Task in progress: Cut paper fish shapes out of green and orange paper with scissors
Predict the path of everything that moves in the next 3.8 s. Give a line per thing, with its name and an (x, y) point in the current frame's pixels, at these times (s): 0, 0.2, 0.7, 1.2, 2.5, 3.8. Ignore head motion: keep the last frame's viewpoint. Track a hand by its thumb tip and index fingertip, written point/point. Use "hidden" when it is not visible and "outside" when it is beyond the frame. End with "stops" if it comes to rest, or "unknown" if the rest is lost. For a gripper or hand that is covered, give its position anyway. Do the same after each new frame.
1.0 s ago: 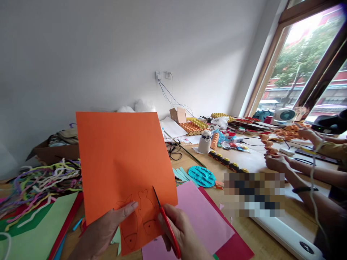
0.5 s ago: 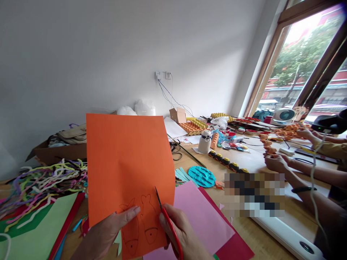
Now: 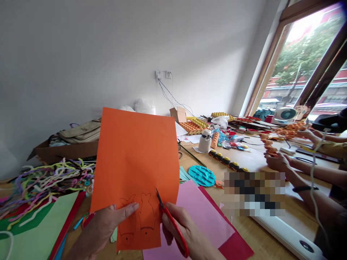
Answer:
red-handled scissors: (170, 220) (175, 220) (182, 221) (182, 222) (179, 230) (181, 232)
large orange paper sheet: (138, 165) (143, 161) (153, 168) (153, 170) (146, 199) (152, 198)
small orange paper piece with fish drawings: (139, 222) (135, 225) (137, 233) (136, 237) (144, 249) (147, 256)
left hand: (139, 197)/(139, 180) (140, 200)/(143, 183) (144, 211)/(149, 199) (145, 214)/(150, 200) (147, 229)/(154, 213) (153, 241)/(165, 225)
right hand: (161, 208)/(168, 232) (166, 214)/(178, 233) (175, 222)/(185, 235) (177, 219)/(191, 233) (175, 227)/(189, 240) (171, 236)/(187, 246)

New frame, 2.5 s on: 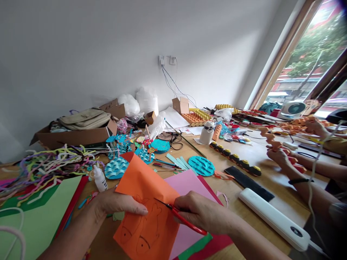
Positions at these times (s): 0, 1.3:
left hand: (147, 211)/(154, 198) (152, 222)/(164, 208)
right hand: (173, 211)/(187, 222) (170, 219)/(185, 228)

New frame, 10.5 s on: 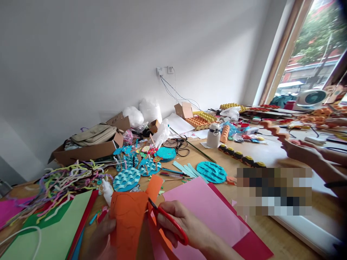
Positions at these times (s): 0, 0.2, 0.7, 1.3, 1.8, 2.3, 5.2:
red-handled scissors: (165, 217) (165, 214) (176, 217) (192, 215) (185, 230) stops
large orange paper sheet: (156, 222) (157, 233) outside outside outside outside hidden
small orange paper piece with fish drawings: (128, 222) (125, 221) (155, 239) (169, 246) (162, 236) (192, 221) (176, 222)
left hand: (119, 212)/(126, 201) (120, 206)/(137, 194) (149, 238)/(160, 221) (163, 238)/(171, 237) (155, 237)/(160, 226) (114, 249)/(121, 232) unknown
right hand: (152, 213)/(164, 232) (154, 211)/(161, 227) (176, 222)/(179, 223) (188, 229)/(184, 219) (170, 229)/(177, 233) (196, 210)/(191, 204) unknown

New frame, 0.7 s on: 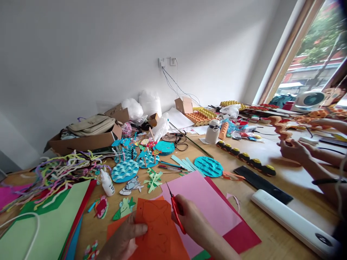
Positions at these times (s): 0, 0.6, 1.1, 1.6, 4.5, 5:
red-handled scissors: (175, 207) (190, 205) (185, 219) stops
large orange paper sheet: (120, 235) (120, 235) (120, 235) (138, 245) hidden outside
small orange paper piece with fish drawings: (155, 227) (167, 233) (160, 224) (188, 211) (175, 211) (175, 211)
left hand: (148, 226)/(159, 211) (161, 226)/(168, 224) (153, 224)/(157, 214) (112, 234)/(120, 219) unknown
right hand: (173, 212)/(176, 212) (184, 218)/(181, 209) (167, 218)/(174, 222) (193, 201)/(187, 195) unknown

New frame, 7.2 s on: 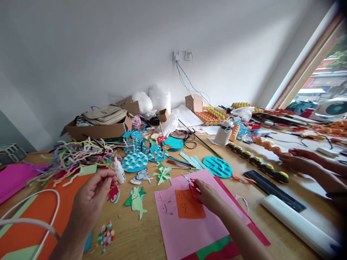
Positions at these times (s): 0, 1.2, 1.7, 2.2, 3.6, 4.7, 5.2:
red-handled scissors: (192, 186) (174, 163) (167, 160) (166, 161) (166, 172) (175, 168) (172, 158)
small orange paper piece with fish drawings: (190, 204) (156, 169) (139, 165) (138, 166) (123, 157) (159, 185) (145, 167)
left hand: (115, 178)/(115, 176) (148, 173)/(153, 165) (143, 171)/(142, 165) unknown
right hand: (199, 193)/(193, 187) (167, 178)/(169, 173) (159, 167)/(165, 167) (159, 167)/(163, 168) (159, 168)/(164, 178) (170, 177)/(169, 170) (157, 168)/(165, 160)

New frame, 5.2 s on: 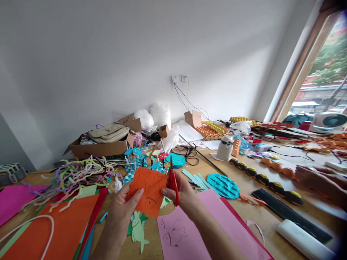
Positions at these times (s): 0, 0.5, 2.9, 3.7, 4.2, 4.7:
red-handled scissors: (173, 182) (172, 184) (143, 217) (144, 215) stops
small orange paper piece with fish drawings: (147, 191) (138, 185) (128, 184) (132, 186) (133, 189) (135, 190)
left hand: (144, 184)/(142, 180) (140, 187)/(138, 184) (129, 187)/(129, 188) (134, 189)/(134, 189) (130, 188)/(131, 186) (132, 188)/(132, 191)
right hand: (159, 190)/(167, 181) (162, 187)/(168, 187) (135, 214)/(144, 225) (136, 210)/(149, 223) (136, 211)/(147, 224) (137, 207)/(149, 223)

